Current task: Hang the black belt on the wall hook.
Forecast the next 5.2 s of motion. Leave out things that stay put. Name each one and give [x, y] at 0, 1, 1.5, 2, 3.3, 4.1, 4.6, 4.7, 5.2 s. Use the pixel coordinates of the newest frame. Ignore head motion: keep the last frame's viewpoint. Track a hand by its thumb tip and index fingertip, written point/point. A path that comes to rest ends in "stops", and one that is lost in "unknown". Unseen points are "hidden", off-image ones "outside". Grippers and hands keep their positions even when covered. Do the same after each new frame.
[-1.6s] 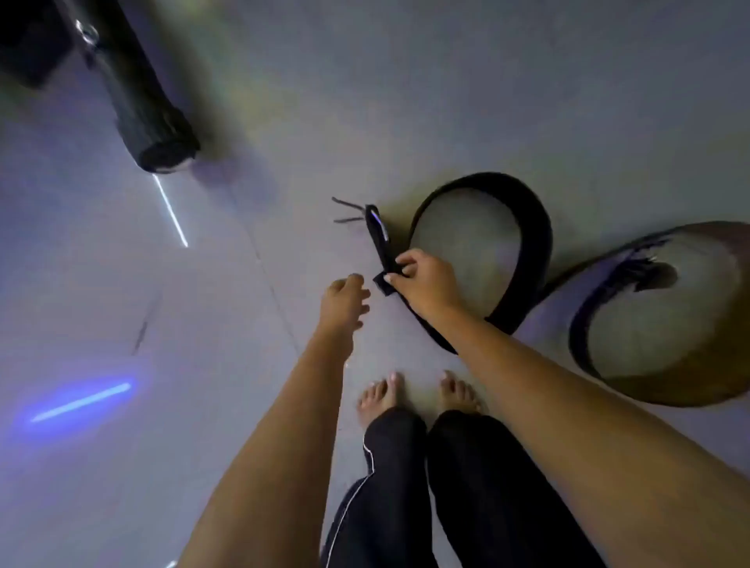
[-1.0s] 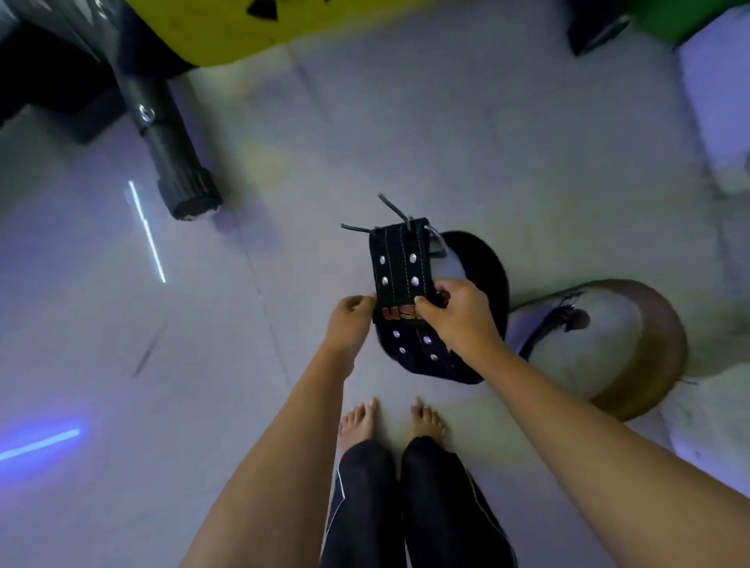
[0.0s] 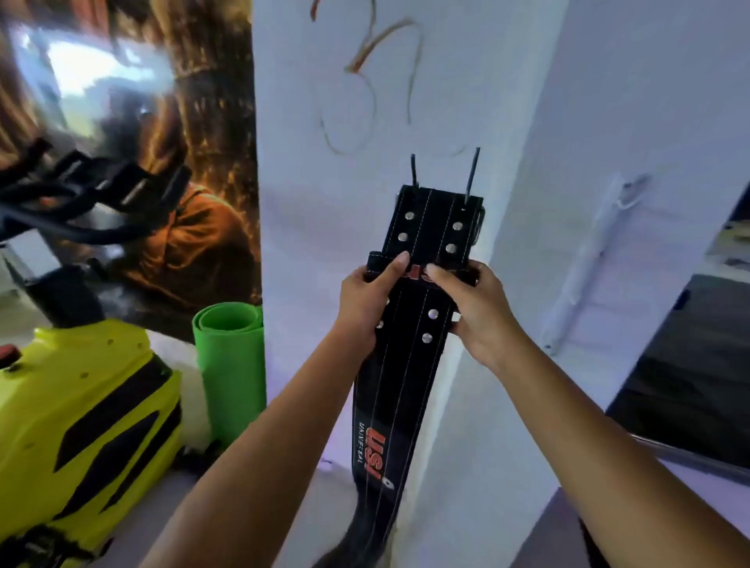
black USI weightlifting belt: [387, 422] [674, 309] [666, 310] [683, 324] [703, 376] [742, 371] outside outside outside
left hand: [412, 260]/[412, 275] outside/[749, 93] outside/[749, 117] [717, 277]/[716, 280] [663, 407]/[675, 400] outside outside outside outside
right hand: [428, 266]/[440, 261] outside outside outside outside outside [731, 384]/[746, 353] [725, 390]/[736, 364] outside

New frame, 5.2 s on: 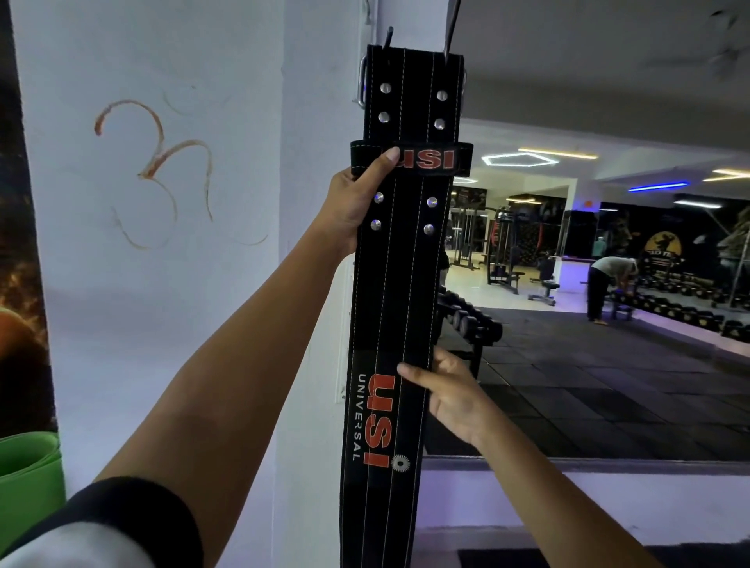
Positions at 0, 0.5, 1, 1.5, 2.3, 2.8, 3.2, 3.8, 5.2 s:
black USI weightlifting belt: [387, 381] [385, 385] [375, 391] [377, 395] [380, 385] [356, 380] [360, 336] [365, 275] [346, 325]
left hand: [399, 156]/[409, 171] [396, 172]/[406, 187] [393, 180]/[402, 195] [378, 149]/[386, 165] [346, 141]/[361, 150] [329, 145]/[342, 154] [321, 110]/[332, 120] [336, 65]/[339, 81] [334, 193]/[334, 189]
right hand: [397, 378]/[399, 355] [415, 319]/[409, 297] [418, 185]/[412, 195] [415, 173]/[436, 162] [432, 117]/[392, 174] [383, 181]/[378, 186] [380, 118]/[374, 128] [385, 74]/[382, 85] [379, 204]/[377, 200]

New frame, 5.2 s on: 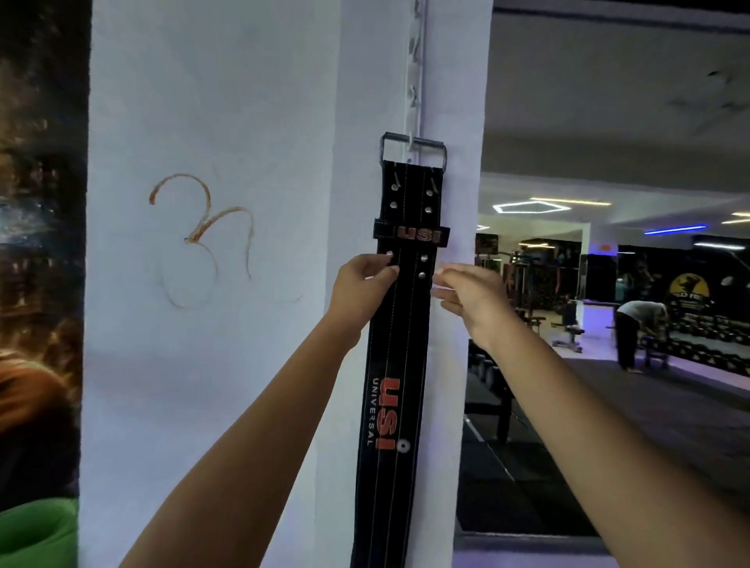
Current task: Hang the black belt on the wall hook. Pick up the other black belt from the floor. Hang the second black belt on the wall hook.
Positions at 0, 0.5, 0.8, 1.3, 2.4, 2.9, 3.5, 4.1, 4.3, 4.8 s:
black Rishi Fitness belt with brown lining: hidden outside outside outside outside outside outside [450, 483] [448, 473] [440, 493]
left hand: [395, 265]/[392, 260] [290, 513]/[295, 503] outside outside outside outside [310, 383]/[325, 378] [460, 316]/[467, 317] [468, 302]/[471, 304] [457, 371]/[463, 373]
right hand: [437, 273]/[433, 269] [357, 489]/[352, 474] outside outside outside outside [337, 377]/[326, 376] [464, 216]/[466, 228] [480, 258]/[474, 258] [462, 256]/[458, 251]

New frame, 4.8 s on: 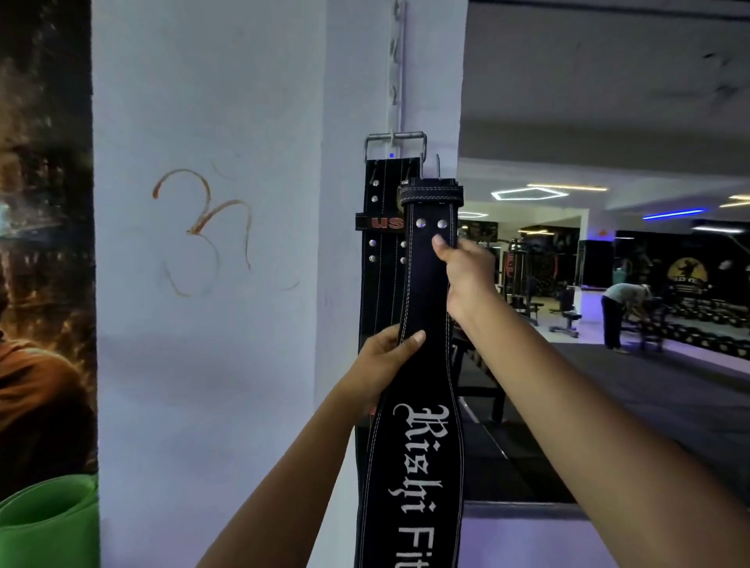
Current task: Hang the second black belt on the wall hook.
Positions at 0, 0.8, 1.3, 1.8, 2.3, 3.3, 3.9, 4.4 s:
black Rishi Fitness belt with brown lining: [416, 445] [405, 451] [417, 471] [423, 460] [412, 448] [392, 460] [413, 455] [384, 394]
left hand: [424, 338]/[430, 340] [408, 443]/[412, 432] [425, 236]/[434, 247] [427, 208]/[437, 221] [413, 197]/[427, 211] [414, 248]/[415, 246] [378, 197]/[393, 208] [359, 159]/[374, 165]
right hand: [429, 242]/[425, 237] [436, 230]/[434, 232] [424, 256]/[426, 261] [436, 371]/[424, 369] [430, 452]/[422, 429] [426, 210]/[434, 211] [414, 196]/[413, 199] [407, 152]/[394, 157]

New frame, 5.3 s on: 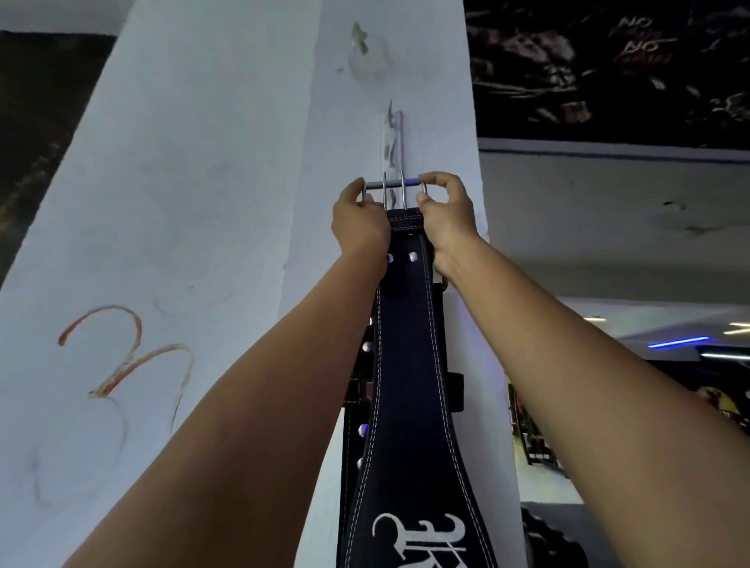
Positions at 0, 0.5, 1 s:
black Rishi Fitness belt with brown lining: [412, 468] [405, 464] [402, 500]
left hand: [364, 194]/[364, 181] [369, 210]/[370, 189] [391, 229]/[376, 224]
right hand: [420, 196]/[417, 179] [418, 210]/[410, 192] [407, 215]/[428, 207]

